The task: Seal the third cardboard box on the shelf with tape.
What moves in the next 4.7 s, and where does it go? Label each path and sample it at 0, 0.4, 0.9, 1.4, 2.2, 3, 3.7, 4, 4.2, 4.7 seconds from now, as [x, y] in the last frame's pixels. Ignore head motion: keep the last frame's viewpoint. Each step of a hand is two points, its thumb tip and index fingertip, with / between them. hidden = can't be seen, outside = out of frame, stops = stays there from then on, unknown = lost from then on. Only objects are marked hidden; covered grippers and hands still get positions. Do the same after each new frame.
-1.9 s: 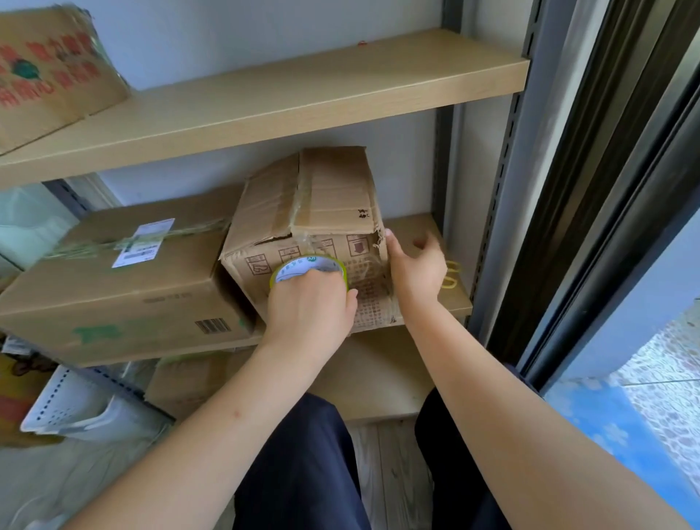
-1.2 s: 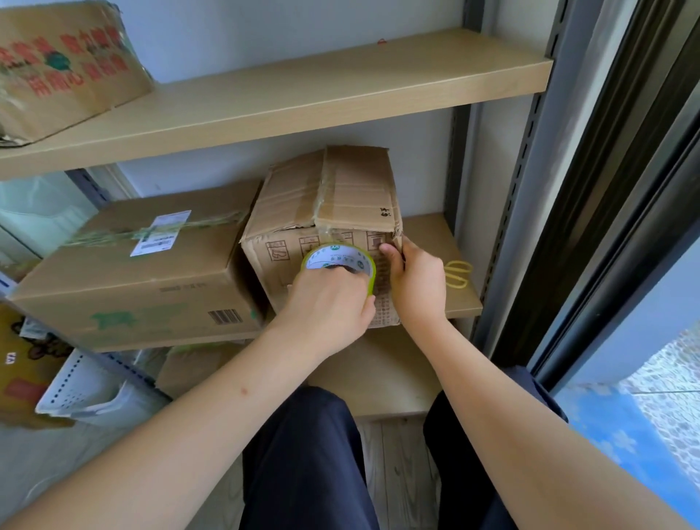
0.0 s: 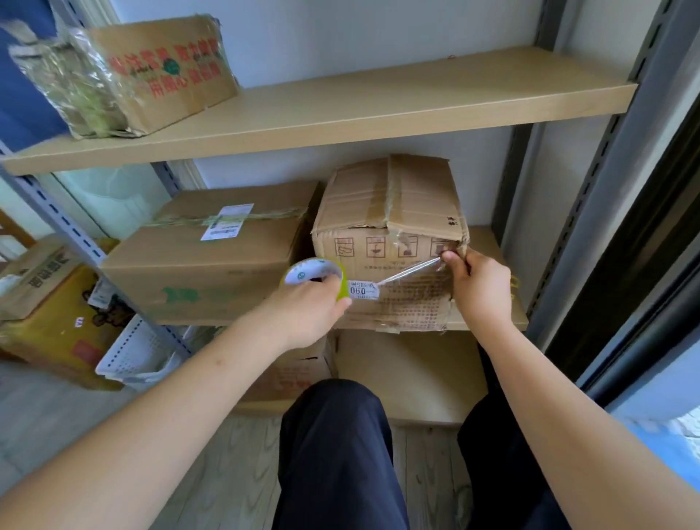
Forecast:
worn brown cardboard box: [390, 240] [391, 241] [405, 248] [406, 245] [391, 252] stops
yellow-green roll of clear tape: [315, 280] [287, 275] [290, 262] [294, 257] [287, 261] [281, 277] [296, 277] [281, 283] [282, 285] [275, 285]
yellow-handled scissors: [496, 287] [496, 287] [496, 287] [496, 287] [496, 287] [491, 299] [322, 251] [321, 245] [324, 339] [315, 324]
left hand: [345, 288]/[327, 284] [320, 281]/[297, 290] [332, 266]/[297, 268] [335, 268]/[306, 261] [330, 269]/[306, 259] [306, 285]/[304, 251] [305, 280]/[299, 283] [295, 283]/[296, 291] [298, 288]/[297, 294] [291, 286]/[290, 293]
right hand: [447, 249]/[443, 258] [448, 252]/[450, 266] [466, 252]/[469, 269] [441, 259]/[463, 244] [494, 291]/[496, 291] [488, 300]/[498, 320] [328, 267]/[333, 237] [319, 265]/[329, 235] [307, 354]/[315, 349] [299, 329]/[299, 336]

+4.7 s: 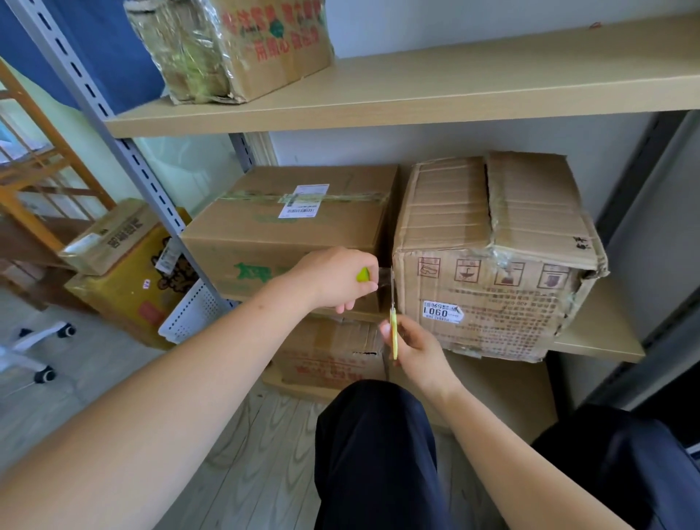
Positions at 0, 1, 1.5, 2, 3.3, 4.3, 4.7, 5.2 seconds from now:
yellow-green roll of clear tape: [359, 275] [353, 278] [353, 275] [341, 286] [342, 254] [431, 195] [387, 177] [384, 169]
yellow-handled scissors: [394, 322] [389, 333] [391, 316] [389, 302] [423, 241] [629, 50] stops
left hand: [375, 279]/[374, 286] [370, 278]/[369, 285] [366, 275]/[366, 282] [353, 286]/[350, 296] [361, 248]/[360, 258] [439, 140]/[451, 137] [395, 116]/[398, 136] [337, 191]/[345, 184]
right hand: [379, 326]/[378, 334] [379, 336]/[380, 355] [383, 312]/[388, 349] [379, 293]/[376, 331] [420, 259]/[426, 274] [441, 102]/[440, 106] [395, 85]/[387, 90] [477, 90]/[460, 99]

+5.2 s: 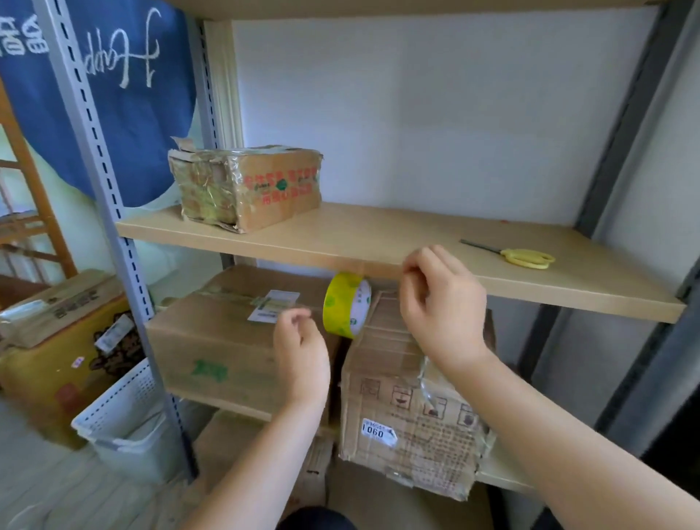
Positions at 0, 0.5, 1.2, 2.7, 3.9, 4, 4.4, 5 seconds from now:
worn brown cardboard box: [416, 393] [440, 389] [446, 397] [477, 430] outside outside outside outside
left hand: [306, 315]/[313, 310] [377, 363]/[367, 354] [377, 382]/[385, 391] [414, 344]/[424, 364] [326, 511]/[337, 440] [319, 527]/[327, 452] outside/[332, 450] [309, 314]/[309, 313]
right hand: [414, 273]/[403, 274] [432, 395]/[422, 353] [518, 372]/[514, 395] [527, 352]/[513, 362] outside/[539, 471] [552, 519]/[535, 454] [563, 519]/[561, 451] [463, 325]/[453, 322]

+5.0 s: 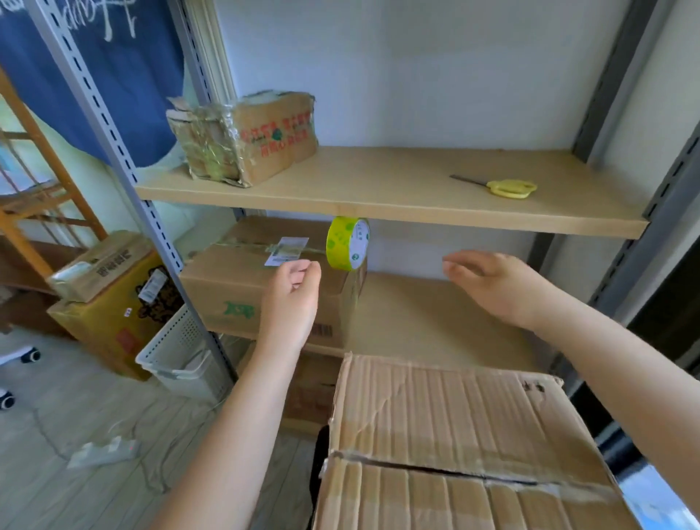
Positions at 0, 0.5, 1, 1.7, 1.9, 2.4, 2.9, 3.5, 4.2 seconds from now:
worn brown cardboard box: [465, 454] [465, 454] [465, 454] [465, 454] [465, 454] [465, 454] [465, 454] [465, 454] outside
yellow-green roll of clear tape: [348, 243] [344, 254] [330, 242] [376, 293] [397, 338] [352, 389] [356, 397] [344, 409] [342, 403]
left hand: [314, 262]/[315, 261] [346, 224]/[349, 227] [343, 207]/[348, 211] [404, 270]/[430, 259] [466, 320]/[454, 324] [495, 434]/[377, 410] [518, 456]/[386, 417] [462, 441]/[367, 418] [439, 437]/[352, 397]
right hand: [443, 262]/[439, 260] [348, 209]/[351, 253] [340, 196]/[338, 211] [456, 244]/[453, 233] [576, 329]/[568, 321] outside outside [607, 471]/[614, 376] outside/[456, 504]

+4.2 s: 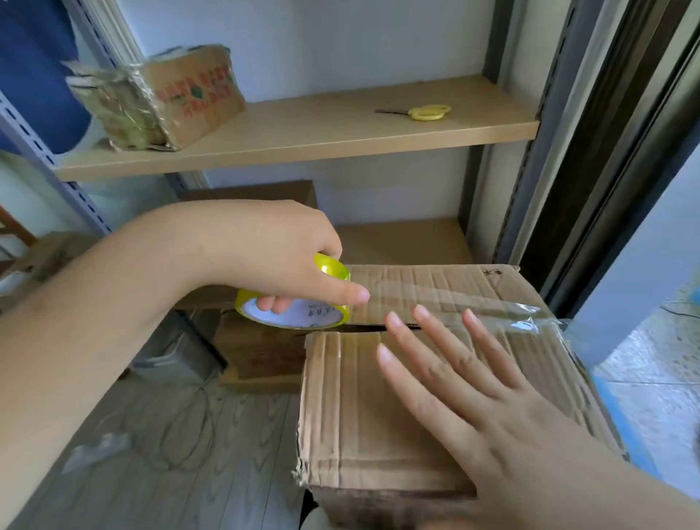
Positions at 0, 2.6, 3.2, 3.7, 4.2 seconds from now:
yellow-green roll of clear tape: [293, 297] [255, 338] [258, 342] [260, 340] [277, 341]
left hand: [370, 295]/[300, 290] [304, 394]/[270, 302] [301, 384]/[252, 328] [299, 385]/[259, 323] [319, 377]/[273, 326]
right hand: [405, 461]/[389, 339] [333, 294]/[337, 262] [337, 287]/[340, 261] [334, 299]/[339, 257] [331, 296]/[343, 258]

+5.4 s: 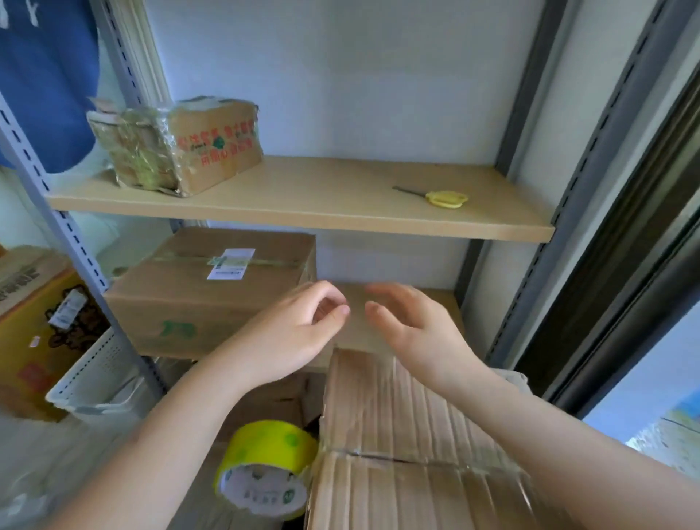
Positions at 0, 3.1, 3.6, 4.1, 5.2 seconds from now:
yellow-green roll of clear tape: [268, 468] hidden [193, 447] [248, 334] [341, 279]
yellow-handled scissors: [436, 198] hidden hidden [373, 192] [429, 199]

